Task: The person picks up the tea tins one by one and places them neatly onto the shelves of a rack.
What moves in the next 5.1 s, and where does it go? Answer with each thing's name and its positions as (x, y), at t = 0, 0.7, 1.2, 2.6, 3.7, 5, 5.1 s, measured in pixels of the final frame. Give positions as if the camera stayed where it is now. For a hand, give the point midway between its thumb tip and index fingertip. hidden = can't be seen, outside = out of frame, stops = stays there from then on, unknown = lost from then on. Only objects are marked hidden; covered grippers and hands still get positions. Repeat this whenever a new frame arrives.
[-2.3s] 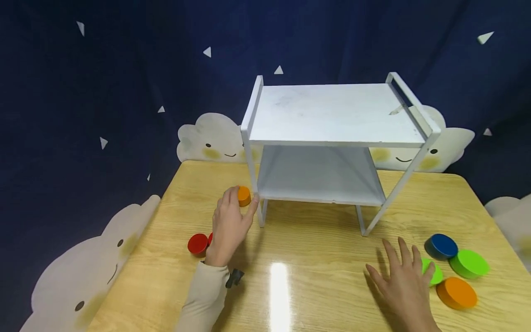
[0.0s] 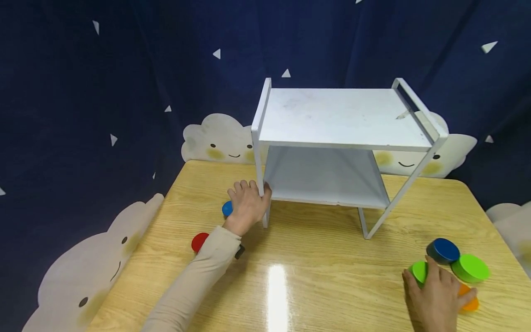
large green tea tin: (424, 274) (415, 269) (403, 261) (377, 244) (335, 224) (285, 183) (284, 183)
right hand: (421, 262) (411, 259) (399, 252) (369, 233) (329, 216) (280, 180) (279, 181)

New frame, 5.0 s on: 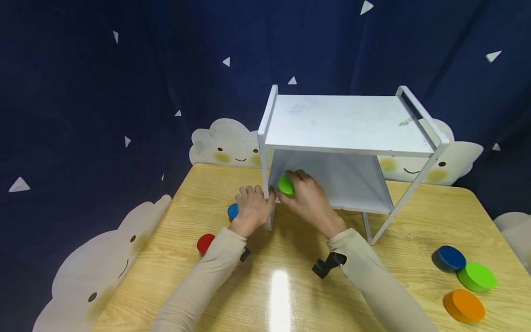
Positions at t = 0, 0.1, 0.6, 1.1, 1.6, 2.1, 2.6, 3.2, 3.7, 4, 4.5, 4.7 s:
large orange tea tin: (464, 306) (464, 306) (464, 306) (464, 306) (464, 306) (464, 306) (464, 306) (461, 300) (461, 301) (460, 299) (438, 287) (425, 278)
right hand: (285, 183) (283, 184) (282, 182) (295, 184) (336, 206) (377, 234) (430, 269) (460, 290) (459, 295) (457, 292) (435, 282) (422, 273)

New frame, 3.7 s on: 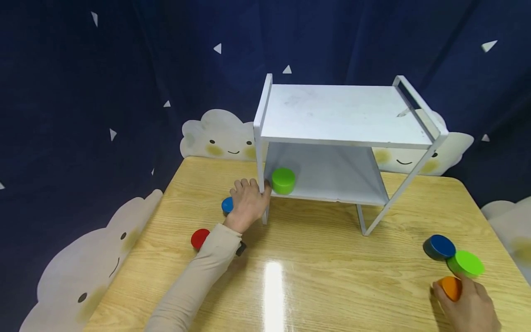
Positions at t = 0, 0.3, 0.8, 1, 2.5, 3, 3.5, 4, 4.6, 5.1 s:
large orange tea tin: (454, 290) (453, 289) (433, 279) (421, 270) (351, 219) (337, 197) (317, 183) (312, 182) stops
right hand: (448, 282) (447, 280) (427, 271) (415, 263) (342, 213) (329, 194) (310, 180) (305, 178) (303, 178) (328, 186)

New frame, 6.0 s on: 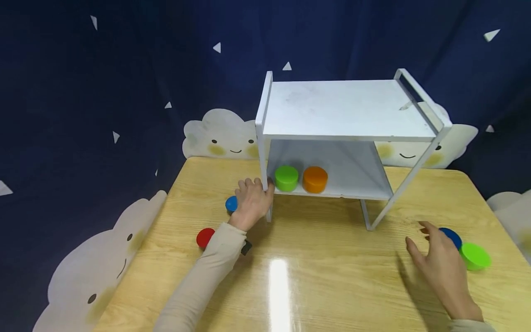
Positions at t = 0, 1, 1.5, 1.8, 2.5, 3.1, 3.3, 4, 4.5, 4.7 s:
large green tea tin: (474, 256) (489, 259) (489, 258) (490, 259) (481, 247) (444, 226) (431, 220) (397, 214) (372, 201) (362, 194)
right hand: (415, 231) (488, 258) (496, 255) (498, 255) (489, 242) (446, 219) (433, 213) (397, 212) (372, 200) (362, 192)

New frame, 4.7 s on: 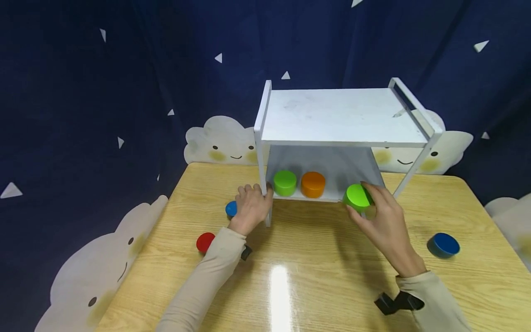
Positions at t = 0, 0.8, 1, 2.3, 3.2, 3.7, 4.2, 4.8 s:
large green tea tin: (358, 197) (347, 186) (345, 185) stops
right hand: (358, 196) (346, 183) (345, 183) (344, 184) (350, 185) (348, 187) (379, 207) (428, 231)

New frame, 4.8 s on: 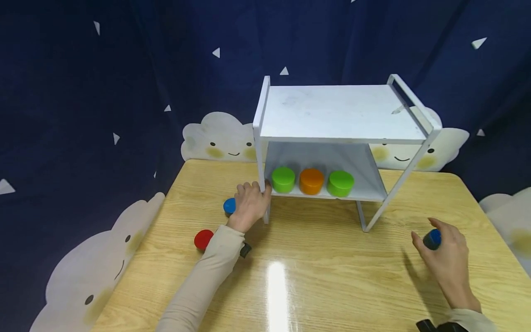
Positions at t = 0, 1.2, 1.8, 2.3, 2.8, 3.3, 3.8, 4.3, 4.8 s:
large dark blue tea tin: (436, 240) (439, 243) (436, 240) (434, 241) (413, 232) (396, 224) (385, 216) (372, 198) (367, 185)
right hand: (424, 227) (443, 240) (440, 236) (437, 238) (414, 229) (395, 223) (383, 214) (371, 195) (369, 183)

